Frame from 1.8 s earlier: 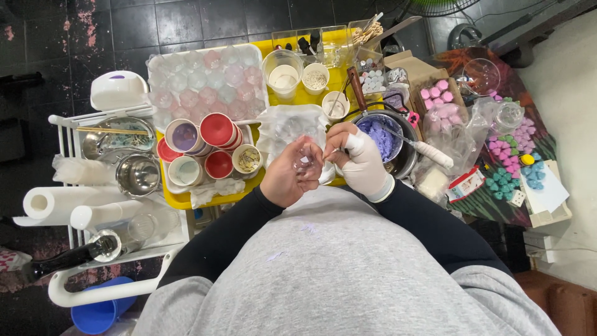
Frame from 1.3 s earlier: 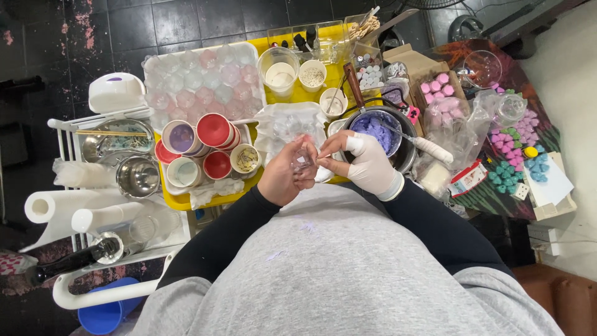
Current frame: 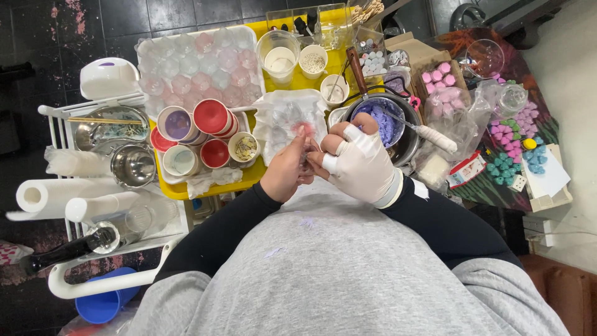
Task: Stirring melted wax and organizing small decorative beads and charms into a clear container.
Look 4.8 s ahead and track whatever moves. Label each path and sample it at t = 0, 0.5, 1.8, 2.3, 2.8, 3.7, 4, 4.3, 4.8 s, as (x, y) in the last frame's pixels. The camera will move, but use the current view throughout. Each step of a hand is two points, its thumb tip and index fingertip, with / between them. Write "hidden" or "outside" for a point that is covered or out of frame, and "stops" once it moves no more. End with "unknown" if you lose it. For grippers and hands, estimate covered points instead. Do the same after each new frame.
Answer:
left hand: (301, 132)/(314, 154) (302, 134)/(317, 154) (296, 136)/(305, 158) (297, 136)/(309, 158) (296, 142)/(310, 159) (286, 139)/(307, 160) stops
right hand: (316, 164)/(313, 156) (316, 166)/(314, 156) (310, 168)/(309, 157) (305, 171)/(302, 165) (300, 189)/(294, 151) (294, 175)/(300, 158) (295, 175)/(303, 161) (298, 180)/(310, 148) (294, 183)/(301, 142)

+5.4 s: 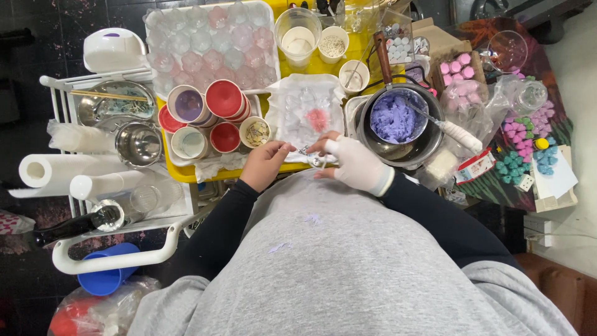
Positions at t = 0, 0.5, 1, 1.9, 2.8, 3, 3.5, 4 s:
small clear plastic candle cup: (314, 157) (295, 154) (301, 151) (297, 149) (294, 141) (298, 139) stops
short wick with metal tab: (315, 160) (307, 155) (300, 151) hidden (294, 142) hidden hidden hidden
left hand: (287, 146)/(292, 150) (278, 155)/(280, 153) (287, 165)/(291, 156) (286, 168)/(290, 155) (285, 166)/(289, 155) (283, 165)/(288, 155) (289, 158)/(291, 148) (286, 158)/(286, 148)
right hand: (316, 180)/(309, 154) (297, 168)/(291, 149) (302, 164)/(298, 142) (294, 163)/(294, 139) (301, 153)/(291, 132) (307, 147)/(310, 133) (311, 152)/(314, 148) (298, 150)/(298, 141)

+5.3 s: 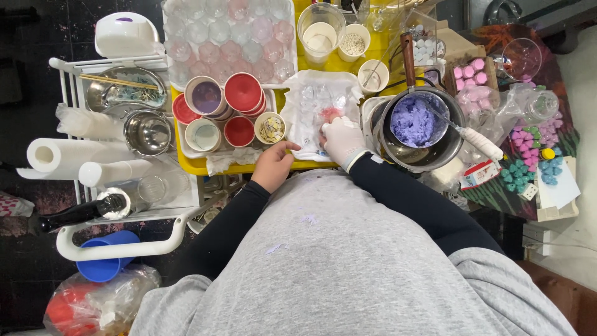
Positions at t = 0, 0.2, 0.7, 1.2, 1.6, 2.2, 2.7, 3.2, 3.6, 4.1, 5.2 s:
small clear plastic candle cup: hidden hidden (282, 156) (252, 163) (252, 162) (274, 161) (297, 164) (321, 168) (319, 169) hidden (316, 158)
small adhesive dot with yellow backing: hidden hidden hidden hidden hidden (291, 139) (328, 144) (337, 157) (334, 160) (331, 155) (311, 158)
left hand: (291, 157)/(299, 150) (292, 157)/(301, 152) (267, 135)/(286, 154) (236, 145)/(255, 160) (237, 143)/(257, 158) (276, 141)/(281, 154) (322, 142)/(324, 150) (330, 151)/(331, 158) (329, 151)/(330, 159) (325, 148)/(325, 156) (303, 122)/(329, 132)
right hand: (321, 139)/(326, 135) (326, 134)/(331, 133) (293, 159)/(284, 145) (288, 133)/(288, 130) (287, 131)/(286, 132) (296, 142)/(302, 139) (328, 150)/(340, 138) (342, 162)/(352, 157) (344, 163)/(352, 163) (348, 156)/(351, 159) (327, 168)/(332, 166)

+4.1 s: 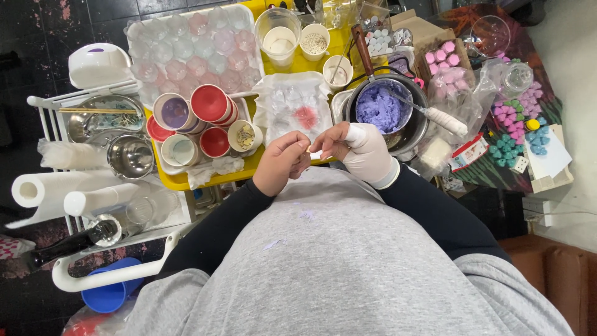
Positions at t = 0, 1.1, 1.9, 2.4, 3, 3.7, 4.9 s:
small adhesive dot with yellow backing: (310, 149) (292, 155) (310, 153) (314, 151) (319, 150) hidden hidden
left hand: (304, 143)/(305, 151) (279, 121)/(306, 127) (295, 143)/(310, 149) (294, 150)/(313, 143) (297, 150)/(313, 150) (268, 152)/(313, 149) (269, 164)/(310, 159)
right hand: (326, 149)/(328, 151) (307, 163)/(310, 160) (314, 155)/(319, 143) (314, 148)/(322, 131) (322, 152)/(326, 147) (297, 173)/(303, 166) (301, 163)/(302, 154)

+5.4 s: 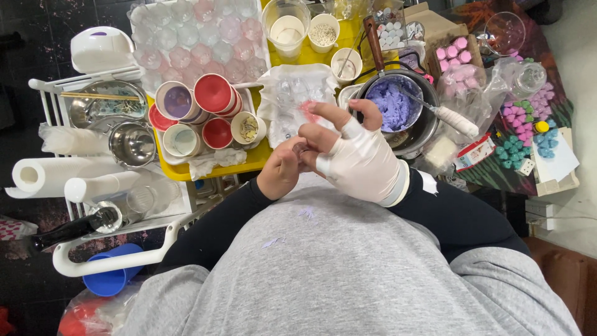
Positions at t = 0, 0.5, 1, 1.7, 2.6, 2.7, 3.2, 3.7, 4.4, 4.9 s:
small clear plastic candle cup: (300, 152) (300, 153) (300, 151) (293, 140) (252, 139) (253, 139) (256, 141) (273, 150) (300, 158) (306, 155)
left hand: (283, 157)/(325, 148) (282, 144)/(321, 153) (283, 142)/(321, 149) (273, 118)/(309, 128) (242, 120)/(260, 138) (243, 121)/(261, 139) (247, 121)/(264, 141) (275, 132)/(280, 145) (303, 136)/(312, 150) (301, 133)/(315, 144)
right hand: (310, 158)/(309, 152) (310, 155)/(308, 149) (312, 152)/(310, 147) (303, 158)/(297, 148) (317, 139)/(318, 141) (318, 139)/(319, 141) (316, 139)/(320, 138) (306, 126)/(313, 123) (324, 145)/(319, 137) (324, 145)/(315, 136)

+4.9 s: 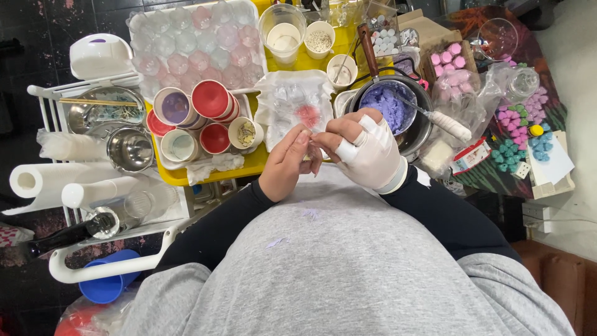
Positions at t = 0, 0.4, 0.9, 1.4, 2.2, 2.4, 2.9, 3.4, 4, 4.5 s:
small clear plastic candle cup: (307, 157) (307, 157) (301, 156) (301, 155) (302, 153) (302, 153) (298, 158) (294, 150) stops
short wick with metal tab: (311, 140) (310, 140) (308, 154) (300, 155) hidden hidden hidden (292, 149) (289, 152) (295, 151)
left hand: (303, 135)/(316, 147) (302, 134)/(313, 144) (280, 122)/(309, 147) (280, 126)/(311, 150) (281, 124)/(310, 149) (282, 124)/(309, 148) (285, 124)/(304, 151) (264, 125)/(300, 141) (261, 130)/(298, 142) (265, 132)/(299, 139)
right hand: (325, 147)/(317, 138) (319, 147)/(321, 130) (320, 158)/(319, 152) (312, 165)/(309, 156) (309, 162)/(308, 154) (310, 163)/(307, 153) (306, 164)/(306, 155) (303, 167)/(304, 140) (299, 166)/(294, 154) (297, 174)/(297, 140)

